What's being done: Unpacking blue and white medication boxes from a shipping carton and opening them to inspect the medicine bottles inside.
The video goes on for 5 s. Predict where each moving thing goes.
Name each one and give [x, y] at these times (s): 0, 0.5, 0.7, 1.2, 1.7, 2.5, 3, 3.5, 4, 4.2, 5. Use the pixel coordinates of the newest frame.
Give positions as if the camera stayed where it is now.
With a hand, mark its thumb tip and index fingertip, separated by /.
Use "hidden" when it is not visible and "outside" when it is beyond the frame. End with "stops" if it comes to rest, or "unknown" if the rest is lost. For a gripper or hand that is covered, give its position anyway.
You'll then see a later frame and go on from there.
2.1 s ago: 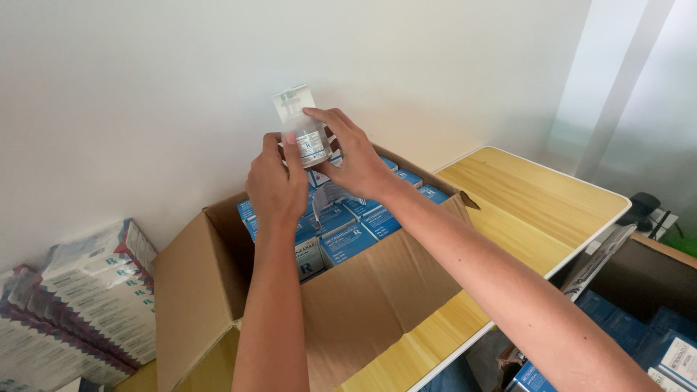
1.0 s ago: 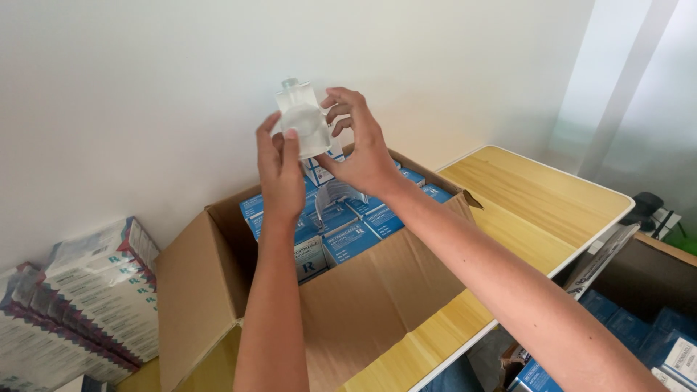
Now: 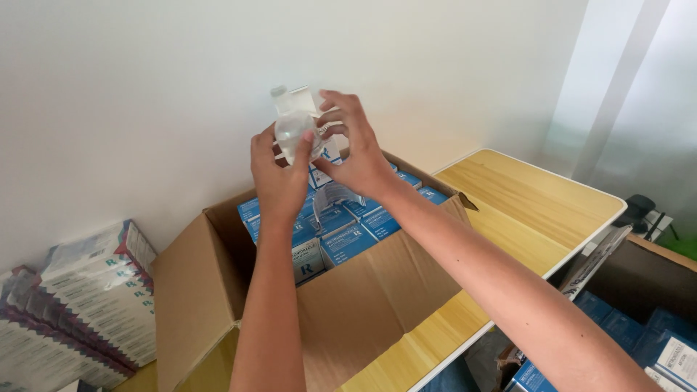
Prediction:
clear medicine bottle: [294, 128] [263, 118] [266, 118] [291, 117] [290, 123] [308, 138] hidden hidden hidden hidden hidden
blue and white medication box: [323, 158] [320, 151] [317, 153] [319, 159] [315, 157] [316, 152] [329, 151] [336, 146] [321, 180] stops
folded paper leaflet: [334, 196] [334, 196] [334, 196] [334, 196] [334, 196] [334, 196] [341, 188] [339, 177] [315, 124] stops
left hand: [312, 134]/[288, 121] [268, 125]/[241, 110] [270, 128]/[248, 112] [295, 129]/[272, 113] [290, 141]/[269, 109] [312, 151]/[296, 145] [315, 159]/[303, 173] [322, 182]/[321, 171] [286, 134]/[290, 128] [285, 132]/[291, 126] [286, 134]/[286, 112]
right hand: [311, 159]/[320, 93] [313, 163]/[306, 116] [312, 162]/[308, 122] [310, 164]/[309, 129] [312, 161]/[319, 139] [315, 167]/[319, 114] [317, 153]/[338, 107] [325, 141]/[355, 99] [304, 172]/[320, 118] [303, 171]/[317, 112] [328, 125]/[327, 119]

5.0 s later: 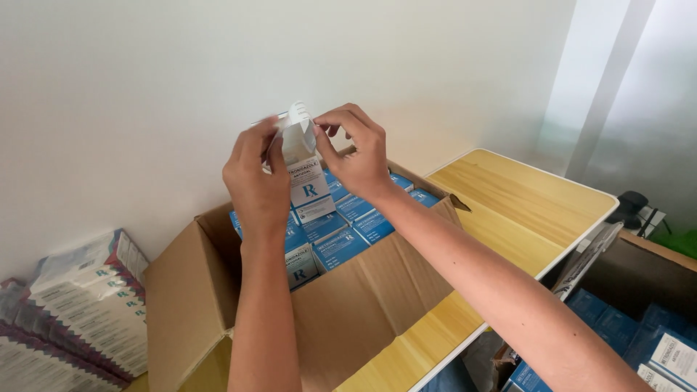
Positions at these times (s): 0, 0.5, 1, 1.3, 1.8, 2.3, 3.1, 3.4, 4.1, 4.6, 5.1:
folded paper leaflet: [297, 126] [295, 131] [287, 142] [289, 143] [286, 143] [285, 147] [291, 149] [290, 154] [292, 158] hidden hidden
left hand: [275, 139]/[275, 117] [282, 145]/[275, 138] [282, 150]/[279, 146] [279, 158]/[279, 153] [272, 155]/[271, 154] [270, 159]/[272, 159] [280, 155]/[278, 151] [285, 160]/[279, 155] [280, 160]/[286, 163] [277, 160]/[284, 160] [268, 159]/[272, 147]
right hand: [317, 129]/[316, 123] [312, 138]/[311, 126] [312, 142]/[296, 136] [310, 145]/[301, 140] [306, 148]/[299, 144] [306, 162]/[299, 156] [302, 175]/[309, 166] [307, 162]/[305, 155] [308, 160]/[303, 157] [308, 159]/[289, 138] [308, 164]/[298, 158]

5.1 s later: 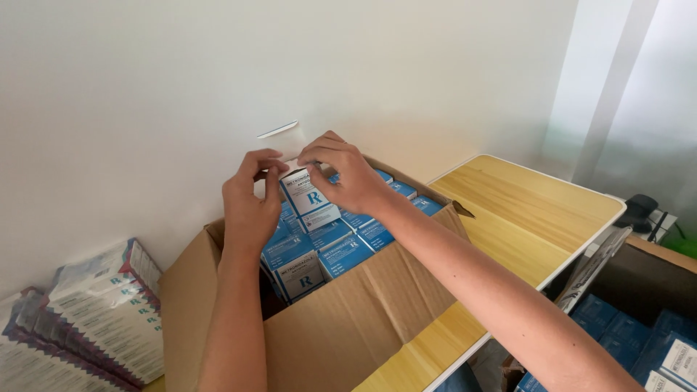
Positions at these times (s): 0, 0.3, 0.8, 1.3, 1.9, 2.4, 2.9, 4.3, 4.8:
blue and white medication box: [309, 196] [310, 196] [310, 197] [313, 196] [314, 195] [313, 194] [298, 215] hidden hidden
left hand: [271, 166]/[276, 154] [274, 172]/[275, 160] [275, 175]/[286, 160] [284, 173]/[289, 160] [284, 170]/[295, 161] [285, 170]/[294, 159] [285, 194]/[274, 172] unknown
right hand: [311, 170]/[301, 164] [309, 170]/[299, 168] [311, 164]/[303, 163] [305, 164]/[322, 168] [314, 161]/[318, 164] [307, 186]/[297, 155] [294, 201]/[275, 161] [312, 251]/[313, 261] [325, 236]/[316, 242]

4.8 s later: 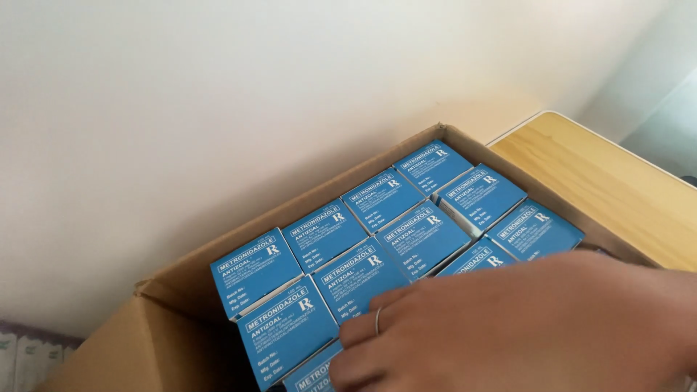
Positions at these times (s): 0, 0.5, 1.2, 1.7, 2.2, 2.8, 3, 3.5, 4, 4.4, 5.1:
right hand: outside [317, 385]/[281, 330] outside/[249, 332] outside/[230, 327] outside/[240, 327] outside/[286, 321] [401, 335]/[373, 284] [553, 285]/[513, 238] [487, 300]/[452, 258] outside/[268, 349] outside/[214, 325]

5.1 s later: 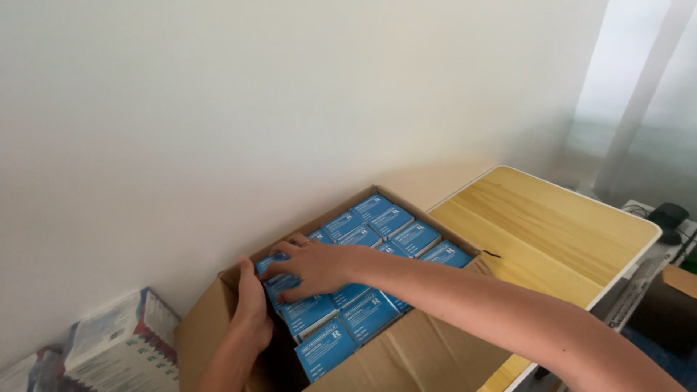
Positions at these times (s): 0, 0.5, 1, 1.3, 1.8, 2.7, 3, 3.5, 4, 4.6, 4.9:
blue and white medication box: hidden hidden hidden hidden hidden hidden [673, 381] [673, 381] [683, 361] outside [437, 150]
left hand: [245, 253]/[283, 260] [265, 254]/[295, 277] [259, 270]/[284, 276] [270, 272]/[242, 269] [486, 309]/[405, 257] outside outside/[651, 372] outside/[613, 388] [693, 369]/[695, 332] outside [456, 154]/[417, 115]
right hand: [280, 303]/[263, 278] [284, 296]/[268, 266] [287, 294]/[275, 274] [296, 298]/[282, 272] [432, 267]/[419, 251] outside outside [682, 353]/[664, 346] [693, 375]/[661, 335] [611, 234]/[668, 171] [419, 201]/[434, 138]

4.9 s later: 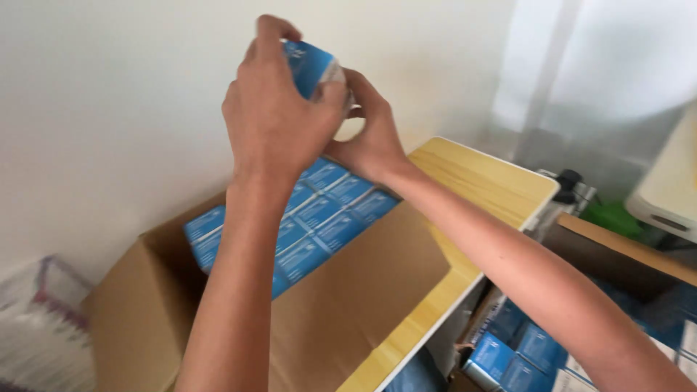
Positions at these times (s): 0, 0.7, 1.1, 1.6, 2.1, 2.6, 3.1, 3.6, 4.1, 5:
blue and white medication box: [316, 76] [222, 126] [229, 132] [220, 132] [230, 138] [237, 145] [252, 139] [252, 123] [247, 128] [286, 103]
clear medicine bottle: hidden hidden hidden hidden hidden hidden hidden [241, 135] [238, 137] [213, 141]
left hand: [330, 79]/[291, 35] [197, 141]/[186, 114] [215, 151]/[194, 123] [221, 155]/[173, 117] [236, 148]/[184, 124] [235, 158]/[199, 132] [202, 165]/[190, 118] [216, 168]/[228, 162] [241, 159]/[222, 135] [194, 132]/[187, 118]
right hand: [313, 139]/[324, 75] [252, 145]/[227, 93] [262, 148]/[230, 105] [243, 158]/[230, 101] [247, 174]/[219, 112] [262, 170]/[224, 123] [271, 160]/[240, 118] [266, 151]/[247, 103] [259, 156]/[251, 105] [285, 133]/[291, 83]

